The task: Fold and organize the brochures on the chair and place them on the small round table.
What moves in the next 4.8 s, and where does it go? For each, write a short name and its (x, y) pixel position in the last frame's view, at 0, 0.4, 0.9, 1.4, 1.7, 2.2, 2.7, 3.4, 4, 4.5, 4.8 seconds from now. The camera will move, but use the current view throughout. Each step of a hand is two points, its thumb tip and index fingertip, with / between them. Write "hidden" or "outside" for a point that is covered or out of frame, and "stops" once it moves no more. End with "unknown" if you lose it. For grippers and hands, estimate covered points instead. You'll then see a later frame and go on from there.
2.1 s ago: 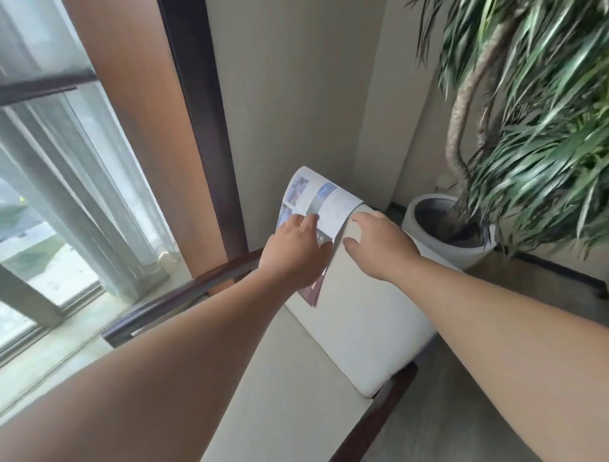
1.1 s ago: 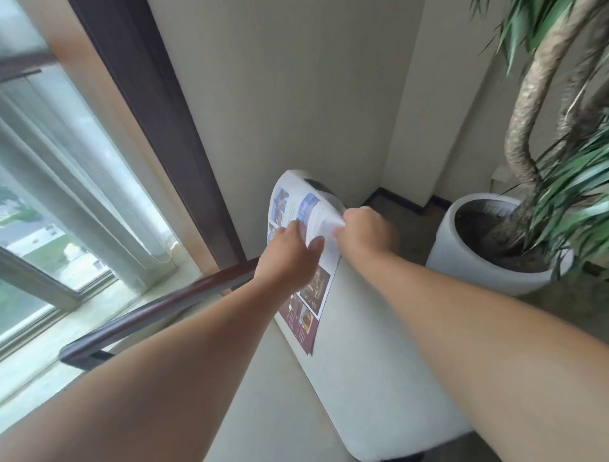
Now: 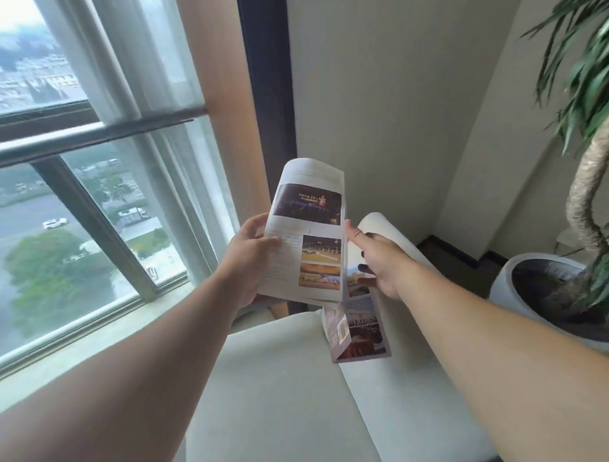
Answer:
fold-out brochure with wine jar cover: (309, 238) (233, 269) (94, 348) outside outside hidden hidden hidden outside outside outside
left hand: (279, 243)/(279, 218) (200, 263)/(195, 240) (85, 304)/(102, 287) outside outside unknown
right hand: (339, 219)/(345, 242) (268, 240)/(269, 260) (59, 328)/(111, 285) (1, 365)/(28, 370) outside unknown

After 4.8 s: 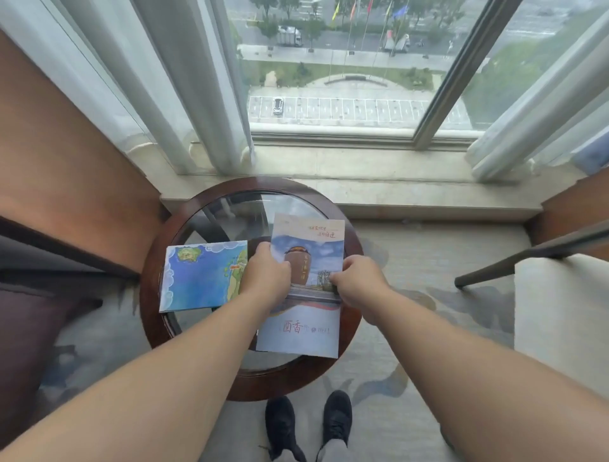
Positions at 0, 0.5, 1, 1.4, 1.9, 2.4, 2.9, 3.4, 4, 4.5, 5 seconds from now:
blue illustrated map brochure: (204, 276) (204, 276) (204, 276) (204, 276) (204, 276) (204, 276) (204, 276) (204, 276) (204, 276) (207, 275) (217, 292)
left hand: (279, 261)/(275, 254) (288, 270)/(276, 254) (293, 267)/(275, 247) (331, 264)/(307, 238) (330, 332)/(304, 295) (326, 321)/(308, 285) (287, 291)/(272, 283) (278, 296)/(269, 286) (286, 294)/(270, 284) (214, 266)/(208, 235) (245, 283)/(220, 257)
right hand: (336, 275)/(334, 278) (333, 285)/(335, 265) (323, 283)/(329, 239) (330, 287)/(328, 240) (335, 289)/(329, 241) (325, 293)/(341, 248) (303, 295)/(322, 290) (306, 287)/(319, 279) (305, 287)/(331, 278) (278, 297)/(285, 259) (269, 313)/(275, 270)

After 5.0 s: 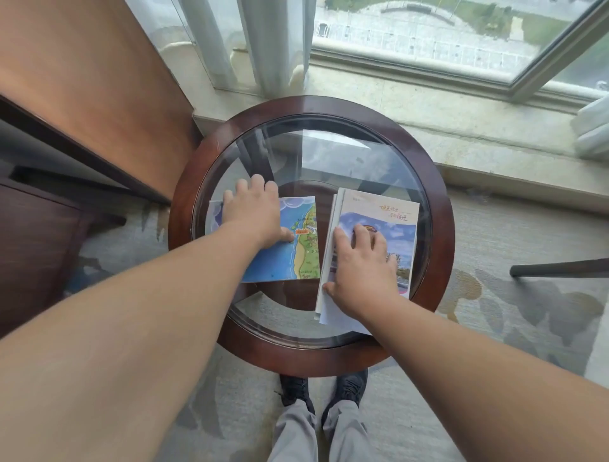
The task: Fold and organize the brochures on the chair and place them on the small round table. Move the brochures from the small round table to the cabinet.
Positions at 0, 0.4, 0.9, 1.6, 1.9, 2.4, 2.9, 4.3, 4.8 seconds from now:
blue illustrated map brochure: (265, 240) (257, 249) (346, 232) (372, 269) (372, 263) (372, 263) (371, 264) hidden hidden
left hand: (297, 234)/(269, 196) (288, 230)/(259, 205) (326, 194)/(305, 201) (390, 242)/(382, 197) (393, 246)/(376, 206) (358, 256)/(338, 218) (352, 242)/(332, 247) unknown
right hand: (325, 277)/(339, 226) (321, 276)/(340, 224) (380, 232)/(383, 214) (378, 286)/(398, 210) (378, 282)/(399, 210) (388, 275)/(417, 213) (380, 266)/(406, 257) unknown

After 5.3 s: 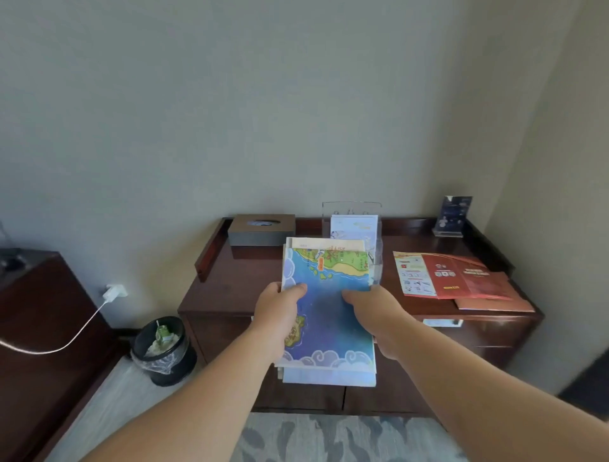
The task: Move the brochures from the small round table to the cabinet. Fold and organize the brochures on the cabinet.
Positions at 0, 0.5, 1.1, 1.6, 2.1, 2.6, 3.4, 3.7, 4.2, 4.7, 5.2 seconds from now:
fold-out brochure with wine jar cover: (328, 311) (267, 272) (266, 268) (266, 275) stops
stack of white-edged brochures: (324, 310) (264, 272) (264, 269) (265, 276) stops
blue illustrated map brochure: (326, 308) (265, 271) (265, 267) (266, 275) stops
left hand: (303, 284)/(300, 291) (249, 254)/(245, 259) (254, 256)/(250, 258) (256, 265)/(244, 263) (268, 269)/(266, 257) (281, 254)/(285, 255) (422, 264)/(421, 267) (441, 255)/(439, 257) (454, 274)/(457, 270) (449, 280)/(449, 272) (450, 276)/(447, 266)
right hand: (347, 295)/(346, 301) (286, 268)/(286, 269) (280, 265)/(283, 268) (278, 272)/(288, 268) (266, 274)/(280, 256) (289, 260)/(291, 258) (446, 275)/(441, 267) (464, 269)/(460, 263) (471, 275)/(476, 274) (451, 281)/(479, 269) (452, 280)/(476, 271)

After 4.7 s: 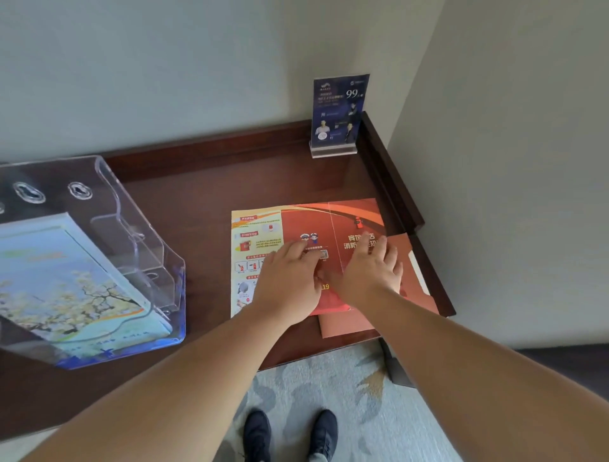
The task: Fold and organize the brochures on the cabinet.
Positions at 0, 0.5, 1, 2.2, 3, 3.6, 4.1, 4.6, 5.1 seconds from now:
red tri-fold leaflet: (309, 259) (303, 264) (289, 257) (252, 282) (247, 286) stops
left hand: (315, 273)/(320, 248) (319, 262)/(318, 235) (308, 221)/(305, 231) (231, 273)/(227, 249) (270, 254)/(253, 223) (266, 304)/(248, 270) (261, 292)/(244, 258) (199, 299)/(203, 263) outside
right hand: (322, 266)/(371, 228) (323, 266)/(366, 234) (305, 257)/(306, 226) (278, 279)/(275, 247) (271, 308)/(267, 229) (273, 310)/(268, 228) (269, 275)/(253, 231) (227, 286)/(222, 264) outside

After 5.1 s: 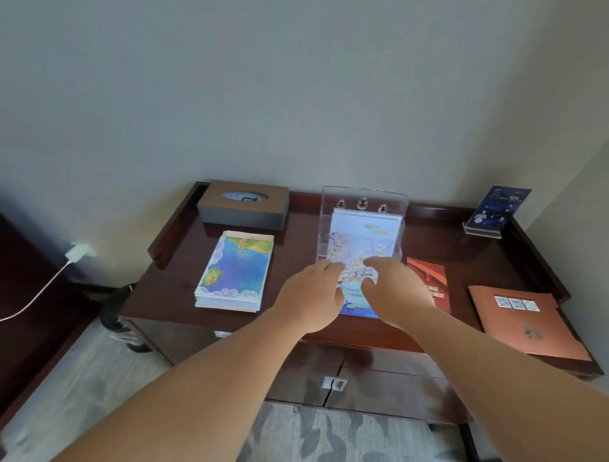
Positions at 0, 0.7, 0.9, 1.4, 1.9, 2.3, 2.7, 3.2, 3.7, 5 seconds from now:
blue illustrated map brochure: (236, 269) (236, 269) (241, 270) (239, 268) (248, 233) (347, 259) (502, 309) (498, 322) (484, 308) (508, 240)
orange paper sleeve with QR codes: (526, 321) (526, 321) (526, 321) (526, 321) (526, 321) (526, 321) (526, 321) (526, 321) (526, 321) (580, 271)
left hand: (339, 282)/(345, 258) (216, 277)/(208, 275) (217, 269)/(206, 271) (214, 262)/(209, 264) (212, 231)/(209, 228) (315, 253)/(316, 248) (488, 294)/(495, 295) (488, 293)/(501, 295) (475, 285)/(487, 286) (506, 216)/(519, 215)
right hand: (368, 275)/(362, 255) (257, 280)/(260, 267) (252, 281)/(254, 278) (244, 285)/(245, 288) (273, 224)/(297, 209) (403, 251)/(414, 244) (576, 316)/(591, 305) (594, 328)/(581, 333) (535, 362)/(553, 323) outside

